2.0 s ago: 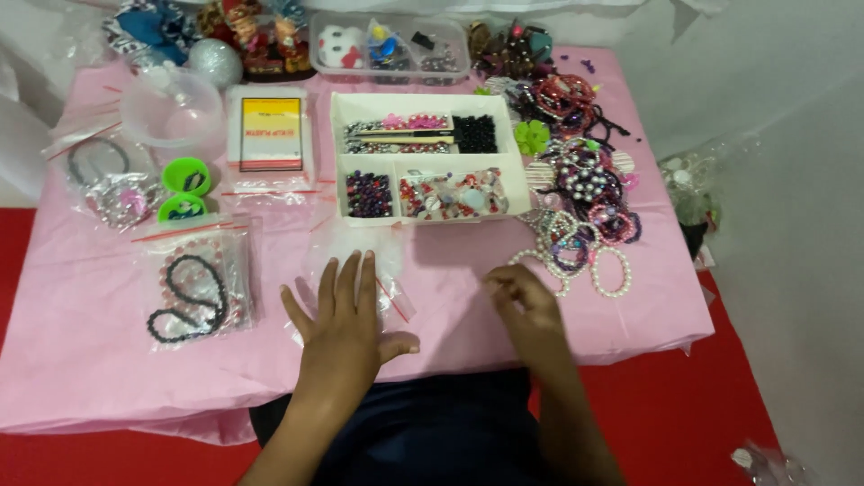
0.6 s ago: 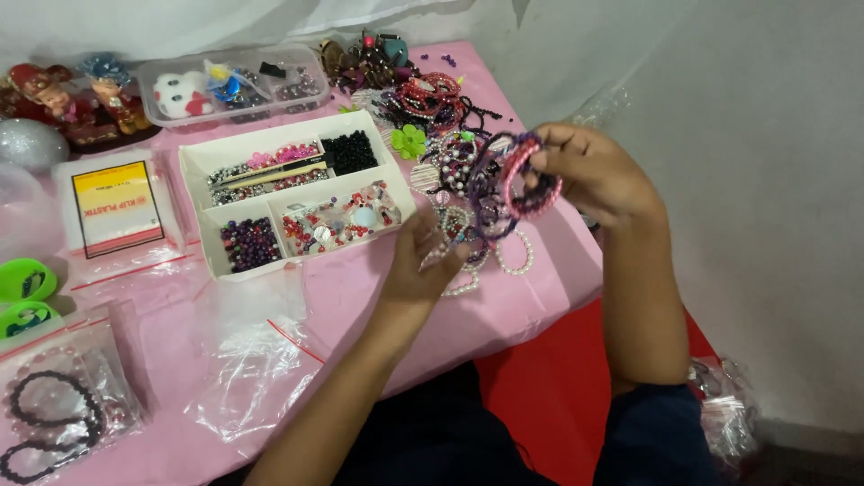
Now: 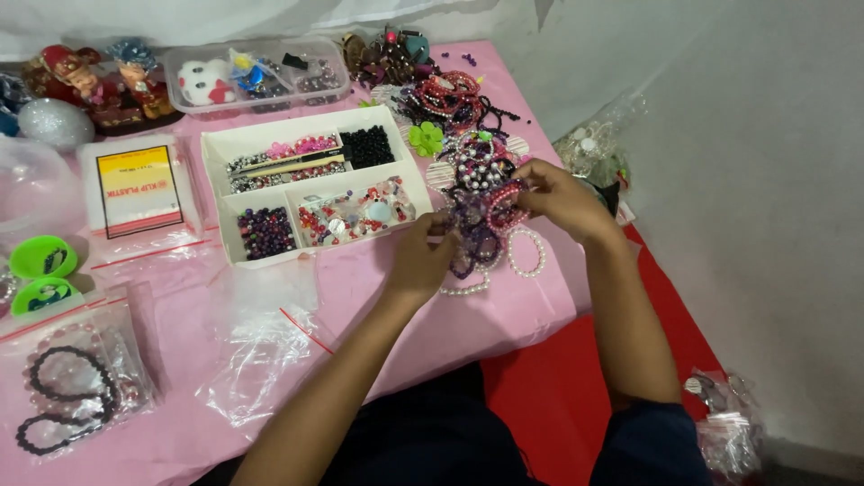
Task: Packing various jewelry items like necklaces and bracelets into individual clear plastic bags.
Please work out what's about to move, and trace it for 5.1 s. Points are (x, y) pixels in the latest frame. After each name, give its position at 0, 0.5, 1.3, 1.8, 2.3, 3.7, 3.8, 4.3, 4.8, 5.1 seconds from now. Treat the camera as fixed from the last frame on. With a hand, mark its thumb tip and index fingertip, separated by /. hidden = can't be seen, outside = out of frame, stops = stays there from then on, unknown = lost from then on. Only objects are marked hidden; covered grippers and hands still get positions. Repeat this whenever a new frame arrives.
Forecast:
bunch of purple and pink bracelets: (486, 219) (490, 212) (462, 229) stops
white pearl bracelet: (525, 251) (525, 251) (522, 251) (523, 239) (419, 293) (374, 297) (374, 297) (352, 323) (344, 311) (335, 322)
clear zip bag with red seal: (265, 369) (265, 369) (265, 369) (265, 369) (265, 369) (338, 370) (337, 371) (338, 369) (334, 377) (326, 366)
left hand: (457, 234)/(449, 222) (458, 258)/(444, 218) (434, 269)/(440, 257) (444, 287)/(452, 283) (394, 293)/(393, 278) (329, 353)/(318, 353) (330, 356)/(318, 356) (320, 349)/(316, 345) (323, 334)/(333, 310) (319, 329)/(325, 301)
right hand: (518, 199)/(511, 183) (523, 172)/(516, 166) (519, 278)/(525, 269) (548, 225)/(538, 221) (437, 288)/(430, 273) (411, 275)/(391, 265) (411, 273)/(391, 262) (384, 292)/(358, 286) (351, 287)/(343, 265) (333, 299)/(323, 287)

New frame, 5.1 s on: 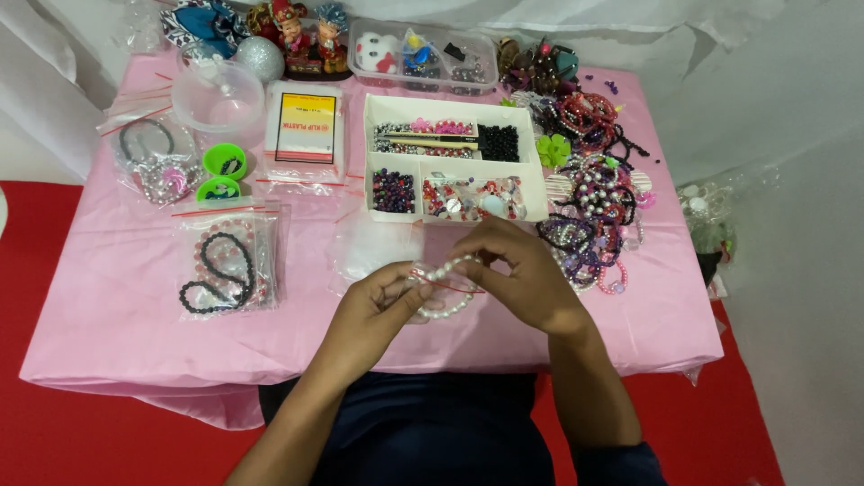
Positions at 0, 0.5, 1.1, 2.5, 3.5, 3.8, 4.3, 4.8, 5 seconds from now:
white pearl bracelet: (445, 286) (436, 293) (429, 324) (415, 291) (394, 312) (401, 299) (362, 288) (208, 270) (203, 269)
clear zip bag with red seal: (435, 320) (434, 301) (429, 306) (415, 289) (387, 288) (389, 271) (372, 269) (220, 260) (212, 254)
left hand: (434, 287)/(440, 266) (420, 270)/(430, 250) (417, 268)/(426, 255) (407, 274)/(407, 271) (334, 248)/(342, 241) (386, 303)/(353, 247) (338, 287)/(340, 263) (173, 261)/(152, 244) (182, 264)/(163, 259)
right hand: (456, 264)/(450, 251) (463, 253)/(450, 254) (459, 259)/(449, 262) (444, 292)/(445, 296) (422, 319)/(409, 318) (429, 306)/(420, 307) (425, 306)/(415, 312) (284, 317)/(278, 293) (234, 315)/(223, 270)

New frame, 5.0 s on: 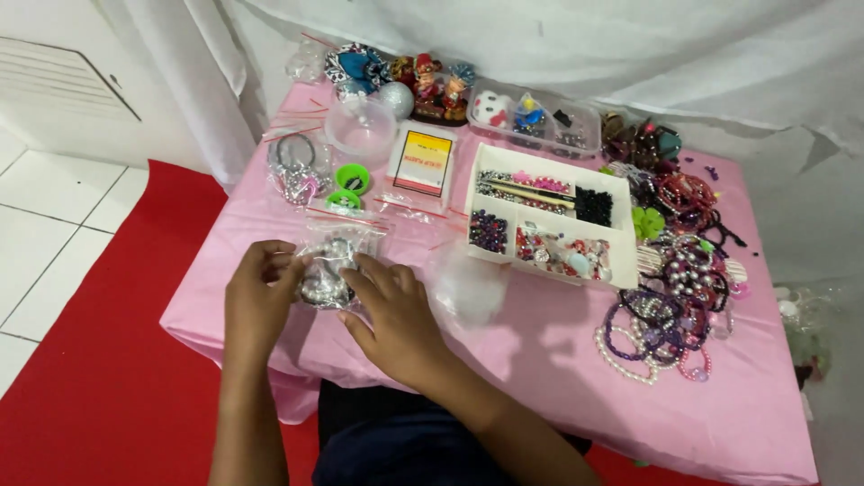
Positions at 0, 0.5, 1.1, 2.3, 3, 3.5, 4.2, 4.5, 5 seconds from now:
white pearl bracelet: (325, 267) (329, 269) (355, 272) (365, 271) (376, 275) (382, 276) (350, 280) (359, 279) (368, 282)
clear zip bag with red seal: (333, 257) (340, 258) (360, 263) (368, 259) (381, 265) (387, 266) (353, 266) (362, 268) (370, 271)
bag with black bead necklace: (331, 275) (331, 275) (331, 275) (370, 280) (371, 277) (382, 276) (369, 275) (369, 275) (374, 280)
bag with pink and black bracelets: hidden hidden hidden (330, 256) (334, 266) (332, 268) (307, 261) (316, 265) (324, 266)
left hand: (310, 260)/(293, 252) (313, 265)/(302, 244) (353, 260)/(339, 246) (361, 286)/(351, 253) (328, 272)/(326, 267) (314, 274)/(316, 257) (309, 273)/(304, 244) (311, 266)/(306, 240) (293, 273)/(284, 240)
right hand: (342, 313)/(343, 272) (389, 301)/(389, 270) (445, 322)/(453, 297) (372, 324)/(369, 282) (376, 322)/(371, 281) (380, 325)/(376, 280) (356, 325)/(343, 282) (360, 323)/(357, 284) (389, 315)/(393, 276)

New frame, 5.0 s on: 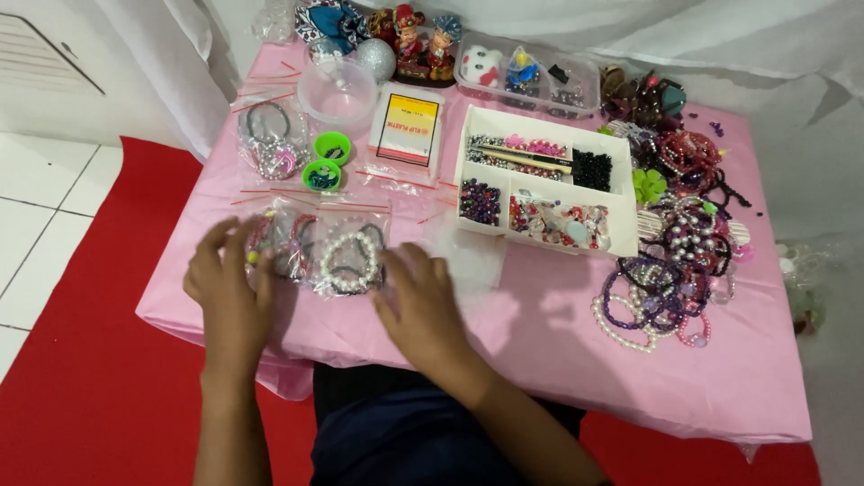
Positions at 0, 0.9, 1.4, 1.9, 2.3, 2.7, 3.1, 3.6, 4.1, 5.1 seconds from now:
white pearl bracelet: (350, 262) (369, 256) (360, 254) (361, 254) (365, 251) (364, 253) (375, 257) stops
clear zip bag with red seal: (351, 250) (372, 245) (365, 245) (365, 244) (368, 243) (366, 244) (375, 248) stops
bag with black bead necklace: (356, 259) (372, 257) (364, 253) (364, 252) (366, 249) (366, 252) (369, 254) (376, 253) (372, 250) (368, 252)
bag with purple multicolored bracelet: (267, 238) (270, 240) (259, 239) (247, 229) (251, 230) (248, 229) (243, 230) (243, 230) (243, 230) (239, 238)
left hand: (269, 256)/(255, 221) (239, 238)/(224, 238) (253, 233)/(229, 227) (230, 211)/(232, 192) (265, 258)/(253, 229) (256, 259)/(275, 230) (302, 277)/(295, 256) (304, 262)/(299, 258) (296, 262)/(282, 261) (276, 282)/(257, 248)
right hand: (374, 296)/(377, 254) (356, 313)/(353, 266) (349, 313)/(348, 266) (349, 310)/(348, 265) (353, 303)/(354, 264) (353, 307)/(353, 267) (351, 306)/(331, 268) (348, 304)/(343, 267) (339, 302)/(329, 265) (334, 311)/(330, 271)

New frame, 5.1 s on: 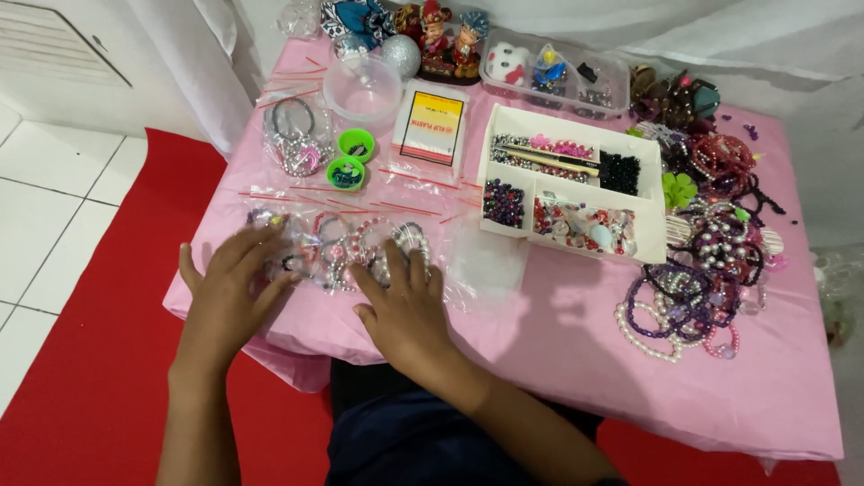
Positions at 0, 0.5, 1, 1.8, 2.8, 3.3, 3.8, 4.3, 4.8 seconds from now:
left hand: (303, 278)/(284, 244) (303, 224)/(284, 226) (278, 221)/(271, 222) (282, 244)/(248, 198) (330, 274)/(325, 235) (256, 259)/(231, 223) (474, 321)/(485, 304) (463, 335)/(474, 325) (496, 327)/(493, 288)
right hand: (359, 309)/(355, 269) (308, 309)/(302, 263) (311, 310)/(311, 263) (378, 315)/(388, 263) (399, 312)/(402, 267) (482, 312)/(494, 278) (478, 302)/(497, 281) (481, 272)/(480, 261) (516, 258)/(492, 264)

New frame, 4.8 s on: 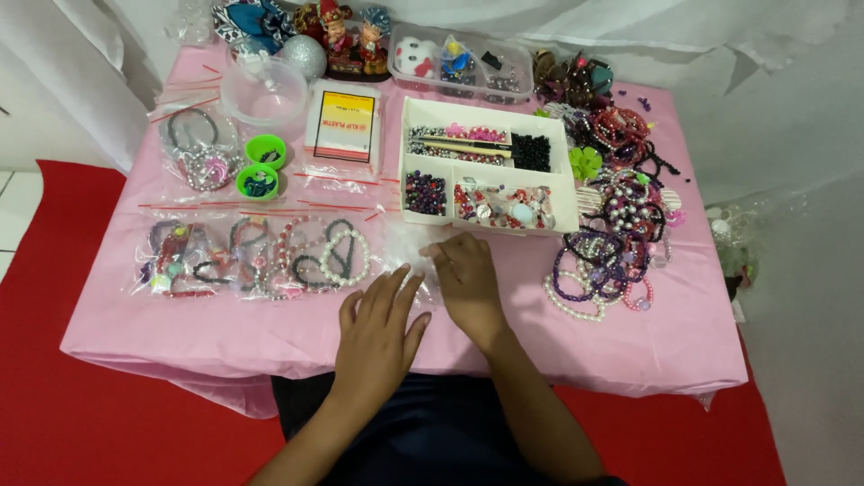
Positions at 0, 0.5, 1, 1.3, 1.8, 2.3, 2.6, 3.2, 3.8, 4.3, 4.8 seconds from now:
clear zip bag with red seal: (421, 248) (482, 248) (468, 303) (465, 308) (466, 323) (471, 319) (464, 306) (469, 307) (469, 303) (457, 315) (449, 298)
left hand: (426, 315)/(418, 277) (422, 314)/(416, 282) (443, 319)/(446, 324) (438, 308)/(432, 309) (458, 324)/(472, 314) (469, 314)/(462, 318) (442, 305)/(434, 310) (465, 337)/(457, 330) (466, 359)/(465, 276) (472, 357)/(476, 286) (456, 332)/(466, 258)
right hand: (438, 245)/(419, 255) (533, 250)/(526, 247) (522, 284)/(520, 292) (541, 277)/(559, 259) (448, 325)/(449, 311) (486, 304)/(473, 313) (492, 314)/(480, 324) (468, 328)/(448, 332) (468, 326)/(459, 324) (472, 343)/(469, 348) (499, 313)/(488, 308)

